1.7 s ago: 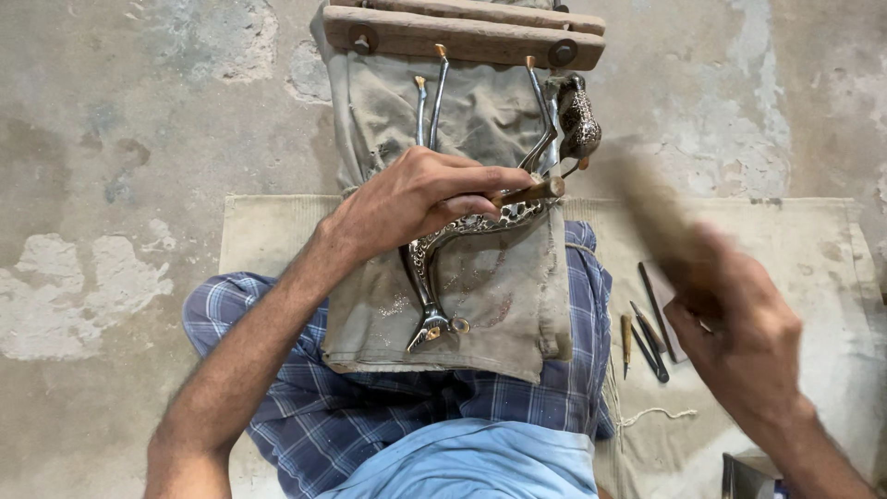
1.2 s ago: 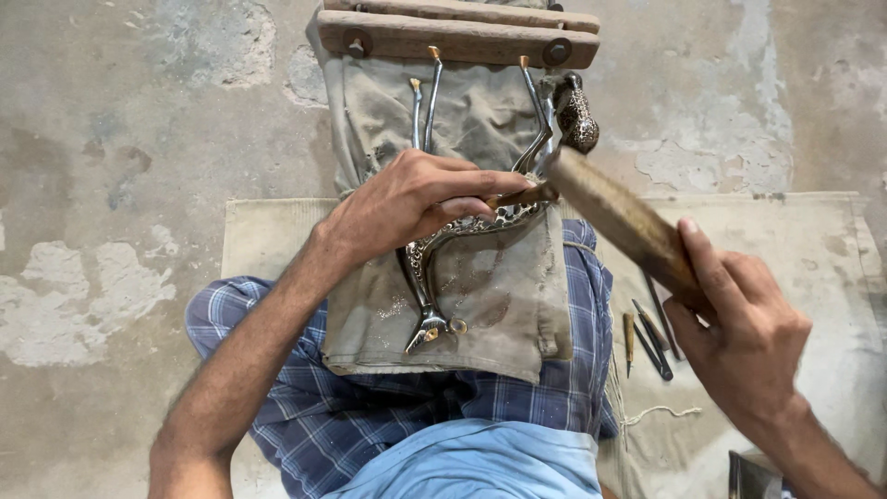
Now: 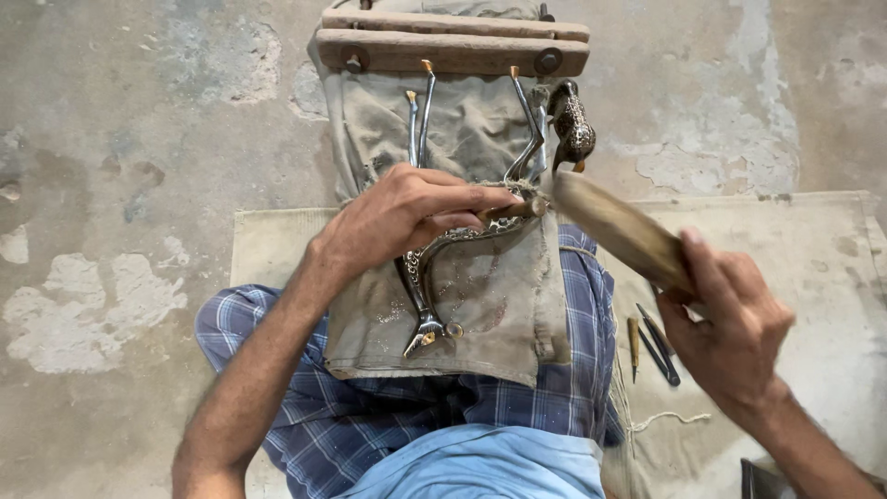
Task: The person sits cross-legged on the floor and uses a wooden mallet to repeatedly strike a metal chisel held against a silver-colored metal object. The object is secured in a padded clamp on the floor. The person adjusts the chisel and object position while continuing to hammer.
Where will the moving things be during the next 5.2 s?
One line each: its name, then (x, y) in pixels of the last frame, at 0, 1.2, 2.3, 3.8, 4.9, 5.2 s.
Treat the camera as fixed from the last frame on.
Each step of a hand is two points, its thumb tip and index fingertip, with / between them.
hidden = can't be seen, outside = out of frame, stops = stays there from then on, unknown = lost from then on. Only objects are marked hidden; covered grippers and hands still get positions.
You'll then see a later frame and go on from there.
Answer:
wooden mallet stick: (640, 247) (659, 77) (643, 46) (653, 62) (760, 102) (731, 180)
metal chisel: (510, 212) (438, 163) (437, 150) (447, 146) (473, 148) (511, 173)
left hand: (479, 229)/(515, 206) (464, 199)/(436, 151) (459, 185)/(435, 144) (458, 185)/(439, 135) (468, 183)/(471, 132) (490, 201)/(518, 158)
right hand: (664, 282)/(691, 237) (667, 108)/(610, 48) (664, 75)/(605, 5) (677, 72)/(609, 15) (648, 231)/(668, 146) (592, 274)/(597, 233)

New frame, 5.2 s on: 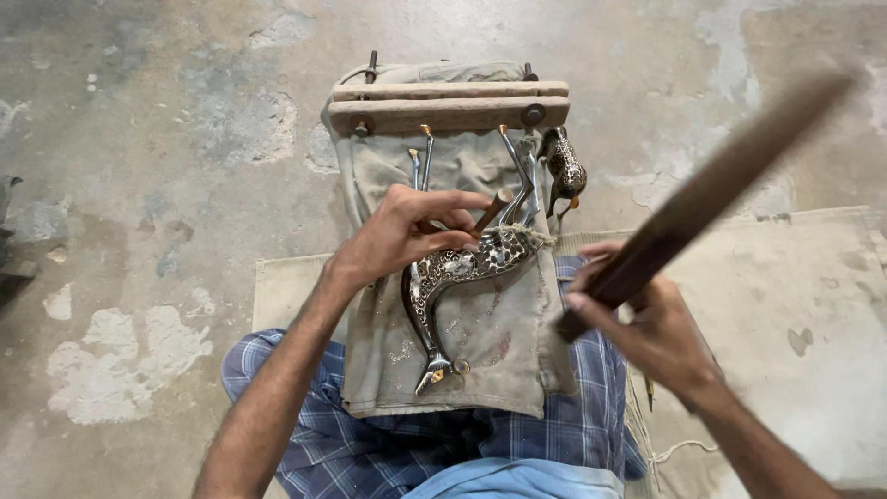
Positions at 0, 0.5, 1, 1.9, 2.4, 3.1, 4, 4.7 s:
wooden mallet stick: (693, 211) (633, 224) (647, 210) (664, 219) (638, 244) (631, 258) (639, 290) (669, 253)
metal chisel: (489, 215) (489, 213) (491, 211) (492, 216) (494, 219) (504, 223) (519, 240) (511, 225)
left hand: (472, 242)/(493, 201) (471, 242)/(492, 195) (471, 240)/(492, 199) (469, 244)/(496, 201) (471, 248)/(498, 203) (478, 250)/(511, 211) (485, 256)/(522, 233) (482, 254)/(514, 212)
right hand: (574, 305)/(577, 266) (649, 282)/(653, 206) (668, 287)/(675, 199) (667, 287)/(682, 212) (655, 298)/(660, 231) (657, 311)/(650, 237) (642, 320)/(670, 265) (668, 309)/(692, 245)

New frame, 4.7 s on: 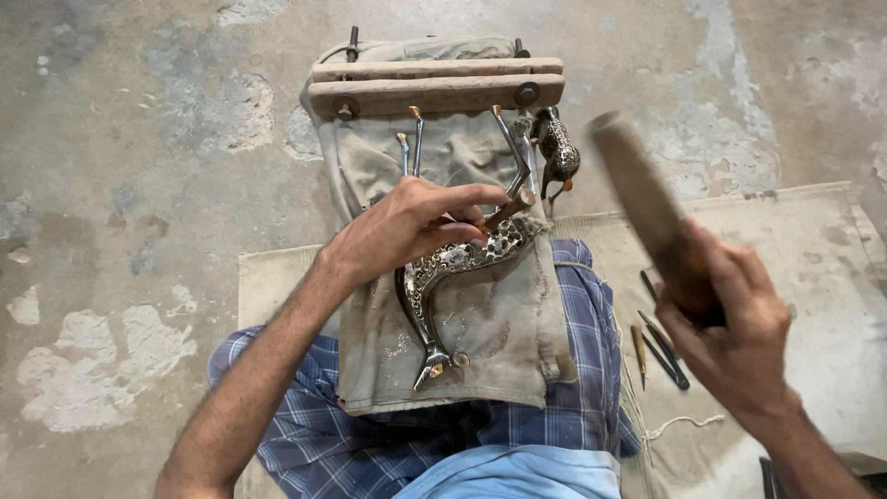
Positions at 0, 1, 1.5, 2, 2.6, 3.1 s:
wooden mallet stick: (665, 236) (623, 255) (625, 257) (649, 264) (624, 257) (694, 326)
metal chisel: (506, 212) (501, 217) (506, 220) (509, 223) (522, 233) (523, 251)
left hand: (477, 243)/(510, 199) (475, 244)/(507, 205) (476, 244)/(512, 207) (479, 241)/(515, 215) (486, 250)/(524, 227) (483, 246)/(526, 237)
right hand: (662, 291)/(689, 227) (659, 298)/(677, 238) (651, 304)/(670, 248) (642, 313)/(686, 251) (647, 315)/(667, 243) (638, 321)/(657, 298)

